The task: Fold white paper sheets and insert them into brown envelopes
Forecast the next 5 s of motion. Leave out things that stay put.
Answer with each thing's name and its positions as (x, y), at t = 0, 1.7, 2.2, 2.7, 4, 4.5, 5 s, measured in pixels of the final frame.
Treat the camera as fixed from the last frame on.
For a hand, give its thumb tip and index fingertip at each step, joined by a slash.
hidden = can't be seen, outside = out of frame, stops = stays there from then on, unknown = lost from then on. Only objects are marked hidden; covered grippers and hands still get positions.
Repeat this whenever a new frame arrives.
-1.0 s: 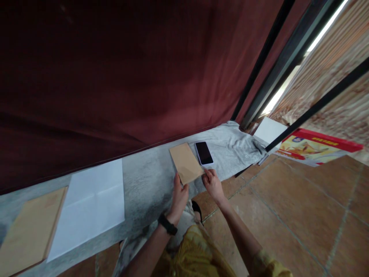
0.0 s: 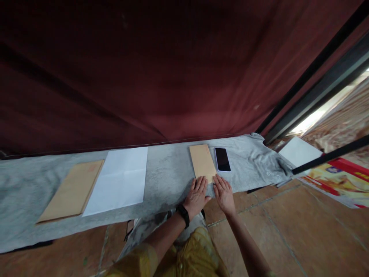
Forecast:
white paper sheet: (121, 178) (121, 178) (121, 178) (120, 176) (119, 177) (141, 183) (165, 191)
left hand: (211, 198)/(209, 181) (128, 206)/(133, 198) (129, 204)/(131, 206) (127, 203)/(124, 207) (121, 201)/(121, 203) (145, 224)/(152, 220) (141, 208)/(145, 198)
right hand: (215, 188)/(213, 178) (150, 200)/(144, 196) (148, 199)/(141, 195) unknown

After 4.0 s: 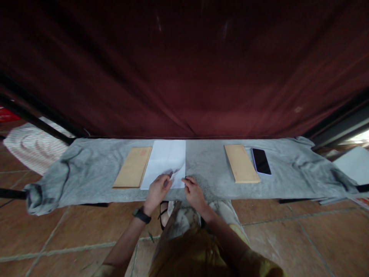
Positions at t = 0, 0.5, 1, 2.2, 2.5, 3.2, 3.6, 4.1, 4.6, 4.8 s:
white paper sheet: (166, 161) (185, 169) (204, 180) (205, 186) (206, 185) (208, 174) (210, 154) (210, 165) (206, 184) (207, 183)
left hand: (171, 181)/(170, 183) (192, 204)/(198, 203) (187, 190)/(190, 183) (192, 185)/(189, 184) (194, 185)/(192, 181) (192, 170)/(189, 170) (193, 155)/(189, 156) (189, 180)/(191, 181) (188, 186)/(195, 182) (188, 183)/(196, 180)
right hand: (187, 187)/(180, 180) (206, 173)/(198, 176) (222, 184)/(221, 186) (228, 187)/(226, 186) (227, 182)/(226, 183) (232, 170)/(232, 171) (239, 159)/(237, 157) (231, 180)/(230, 179) (228, 188)/(223, 185) (229, 189)/(224, 184)

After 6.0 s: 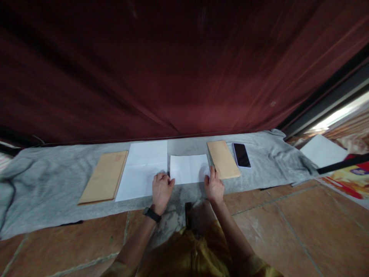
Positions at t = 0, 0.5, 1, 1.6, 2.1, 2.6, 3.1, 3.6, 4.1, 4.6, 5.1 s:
left hand: (173, 179)/(171, 184) (190, 184)/(192, 174) (191, 190)/(197, 178) (186, 191)/(181, 177) (196, 170)/(195, 160) (193, 170)/(188, 160) (188, 175)/(186, 165) (187, 175)/(185, 164) (188, 175)/(185, 165) (188, 175)/(186, 164) (189, 168)/(187, 159)
right hand: (207, 176)/(211, 167) (208, 176)/(210, 168) (187, 179)/(187, 170) (197, 179)/(199, 168) (197, 180)/(199, 169) (197, 180)/(199, 169) (194, 174)/(194, 166) (188, 169)/(187, 161) (190, 168)/(189, 160) (195, 178)/(194, 168) (195, 179)/(194, 167)

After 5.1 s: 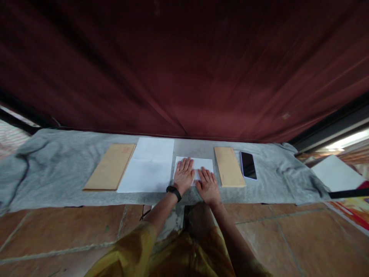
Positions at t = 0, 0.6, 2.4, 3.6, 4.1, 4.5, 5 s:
left hand: (193, 171)/(193, 161) (188, 180)/(187, 169) (181, 175)/(180, 173) (181, 180)/(176, 169) (177, 176)/(179, 165) (178, 175)/(178, 164) (177, 173)/(176, 165)
right hand: (198, 182)/(199, 171) (198, 182)/(199, 171) (195, 196)/(194, 184) (201, 184)/(202, 189) (206, 188)/(206, 189) (209, 180)/(208, 185) (197, 188)/(195, 179)

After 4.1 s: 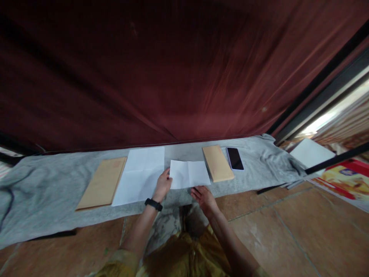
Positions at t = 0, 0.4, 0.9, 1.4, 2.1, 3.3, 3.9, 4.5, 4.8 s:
left hand: (171, 180)/(171, 169) (171, 179)/(170, 169) (170, 178)/(169, 170) (192, 177)/(192, 170) (186, 176)/(189, 168) (190, 194)/(192, 184) (191, 197)/(192, 186) (190, 204)/(188, 186) (187, 204)/(184, 186)
right hand: (198, 186)/(199, 187) (200, 178)/(200, 183) (190, 187)/(187, 180) (188, 191)/(186, 183) (191, 194)/(187, 185) (186, 173)/(184, 167) (188, 176)/(184, 169) (196, 183)/(192, 175) (198, 185)/(195, 176)

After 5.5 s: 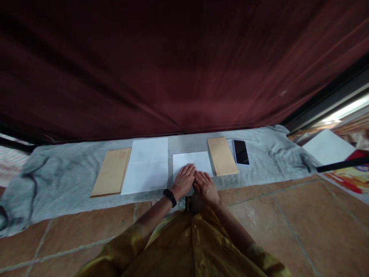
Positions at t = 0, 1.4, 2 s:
left hand: (193, 177)/(196, 169) (188, 168)/(185, 158) (187, 170)/(186, 159)

